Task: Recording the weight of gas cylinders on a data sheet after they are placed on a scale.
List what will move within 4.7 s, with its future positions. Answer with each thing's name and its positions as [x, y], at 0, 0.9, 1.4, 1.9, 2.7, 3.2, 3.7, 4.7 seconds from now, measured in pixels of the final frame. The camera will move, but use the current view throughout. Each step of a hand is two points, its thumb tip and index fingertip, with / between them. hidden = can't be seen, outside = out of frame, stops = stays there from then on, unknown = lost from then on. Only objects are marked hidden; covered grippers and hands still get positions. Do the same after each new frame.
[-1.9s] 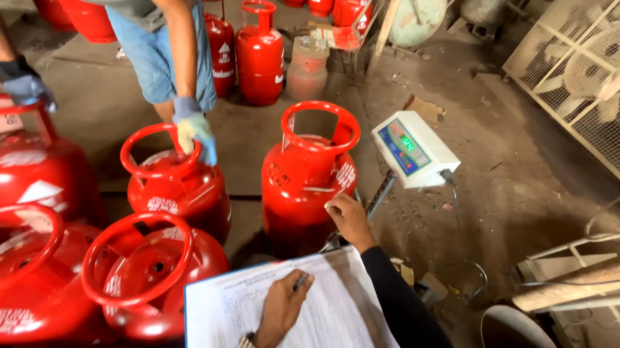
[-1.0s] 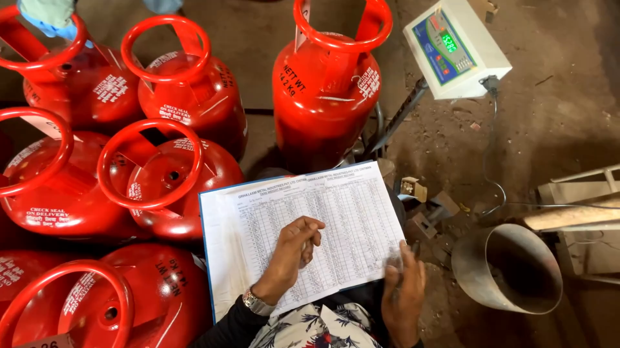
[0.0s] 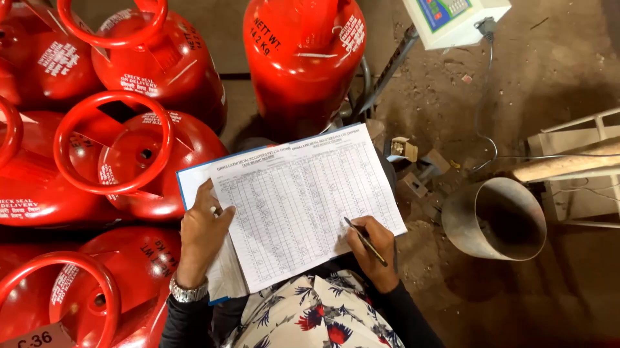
pen: [365, 242] [371, 243] [370, 243] [374, 241] [296, 197] [281, 146] [297, 154] [300, 160]
white data sheet: [305, 206] [304, 204] [305, 204] [305, 211] [294, 196] stops
left hand: [232, 209]/[215, 180] [231, 210]/[213, 181] [232, 209]/[214, 181] [232, 205]/[193, 168] [306, 194]/[316, 188] [294, 140]/[305, 144] [307, 153]/[304, 168] [309, 162]/[303, 170]
right hand: [351, 229]/[354, 226] [354, 228]/[356, 232] [354, 226]/[357, 232] [360, 226]/[361, 231] [311, 199]/[315, 193] unknown

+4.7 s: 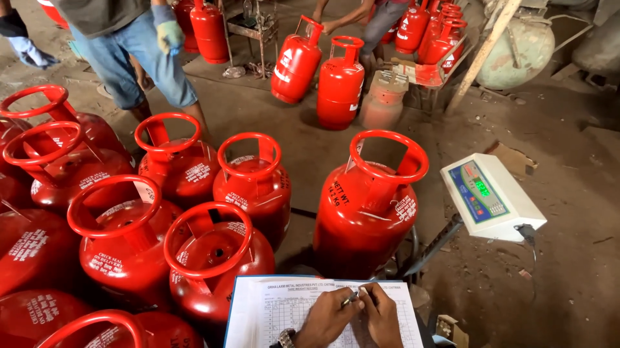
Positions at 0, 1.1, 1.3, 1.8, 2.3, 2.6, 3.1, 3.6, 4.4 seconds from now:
right hand: [362, 291]/[359, 294] [363, 291]/[359, 295] [363, 291]/[358, 295] [365, 291]/[360, 296] [365, 291]/[362, 294] [365, 291]/[362, 294] [362, 290]/[361, 293] [364, 289]/[362, 289] [368, 288]/[367, 284]

